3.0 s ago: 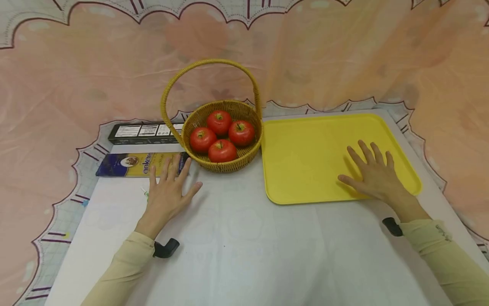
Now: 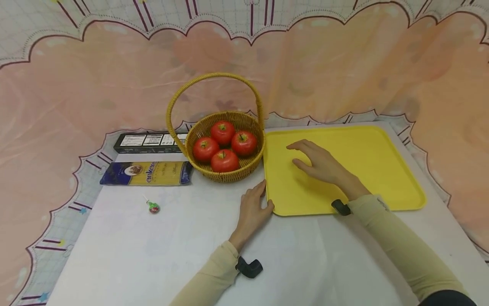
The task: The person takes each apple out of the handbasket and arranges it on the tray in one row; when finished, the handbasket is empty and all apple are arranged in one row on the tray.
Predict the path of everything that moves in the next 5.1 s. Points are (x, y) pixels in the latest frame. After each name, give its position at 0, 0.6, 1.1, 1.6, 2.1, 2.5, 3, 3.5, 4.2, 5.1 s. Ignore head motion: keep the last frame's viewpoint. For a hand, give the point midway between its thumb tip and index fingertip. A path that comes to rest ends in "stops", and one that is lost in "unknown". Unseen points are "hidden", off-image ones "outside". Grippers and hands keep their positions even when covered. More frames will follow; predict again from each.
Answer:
red apple: (244, 144) (244, 144) (244, 144) (243, 145) (241, 145) (241, 145) (241, 145) (243, 142) (248, 138) (259, 136)
left hand: (263, 190) (263, 194) (265, 196) (267, 201) (268, 201) (268, 201) (268, 201) (268, 202) (282, 214) (284, 222)
right hand: (285, 156) (261, 146) (241, 142) (234, 147) (230, 149) (231, 149) (231, 147) (232, 142) (237, 139) (253, 133)

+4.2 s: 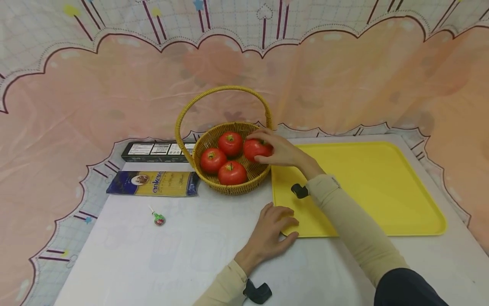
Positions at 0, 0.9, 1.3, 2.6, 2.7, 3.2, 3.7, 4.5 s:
red apple: (258, 150) (269, 148) (274, 149) (294, 160) (294, 160) (295, 161) (295, 164) (295, 166)
right hand: (246, 149) (263, 144) (268, 146) (284, 157) (284, 158) (285, 159) (285, 162) (286, 164)

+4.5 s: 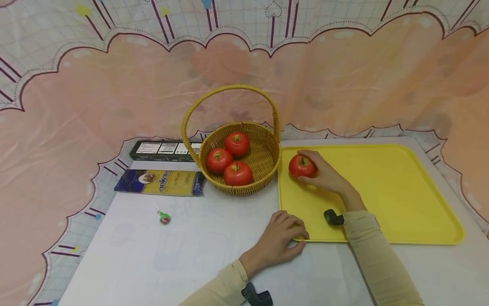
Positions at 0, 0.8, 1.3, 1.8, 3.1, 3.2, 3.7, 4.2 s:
right hand: (293, 165) (293, 165) (294, 160) (285, 162) (258, 167) (255, 167) (243, 171) (235, 172)

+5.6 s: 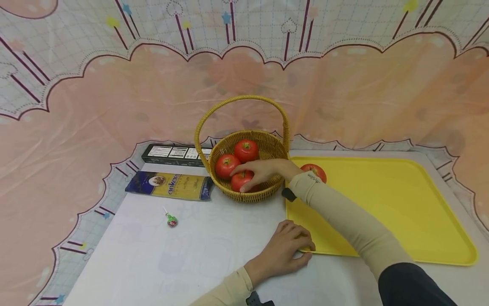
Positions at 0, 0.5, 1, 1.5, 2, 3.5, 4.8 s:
red apple: (242, 181) (247, 180) (252, 177) (257, 172) (262, 172) (283, 170) (307, 169)
right hand: (231, 183) (236, 180) (239, 176) (245, 171) (249, 172) (272, 168) (299, 167)

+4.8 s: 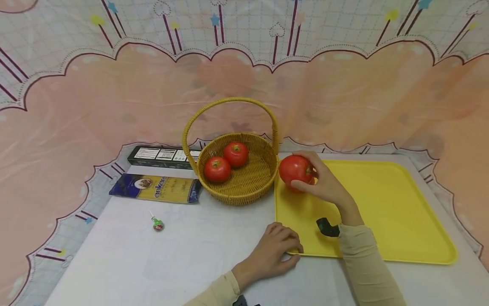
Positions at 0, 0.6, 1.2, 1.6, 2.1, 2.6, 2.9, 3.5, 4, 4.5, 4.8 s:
red apple: (296, 171) (306, 166) (318, 164) (323, 164) (331, 169) (334, 176) (333, 178) (330, 180) stops
right hand: (288, 169) (299, 162) (309, 159) (315, 161) (320, 165) (321, 169) (318, 172) stops

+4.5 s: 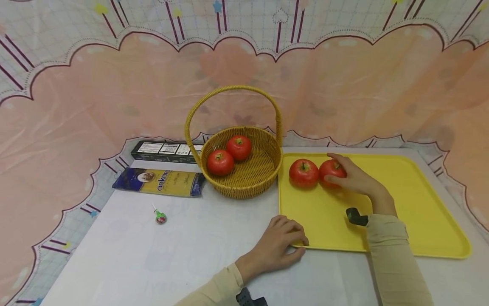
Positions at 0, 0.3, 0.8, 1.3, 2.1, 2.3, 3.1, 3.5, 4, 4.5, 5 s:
right hand: (321, 166) (320, 164) (317, 156) (296, 157) (259, 159) (253, 160) (239, 156) (235, 153) (231, 153) stops

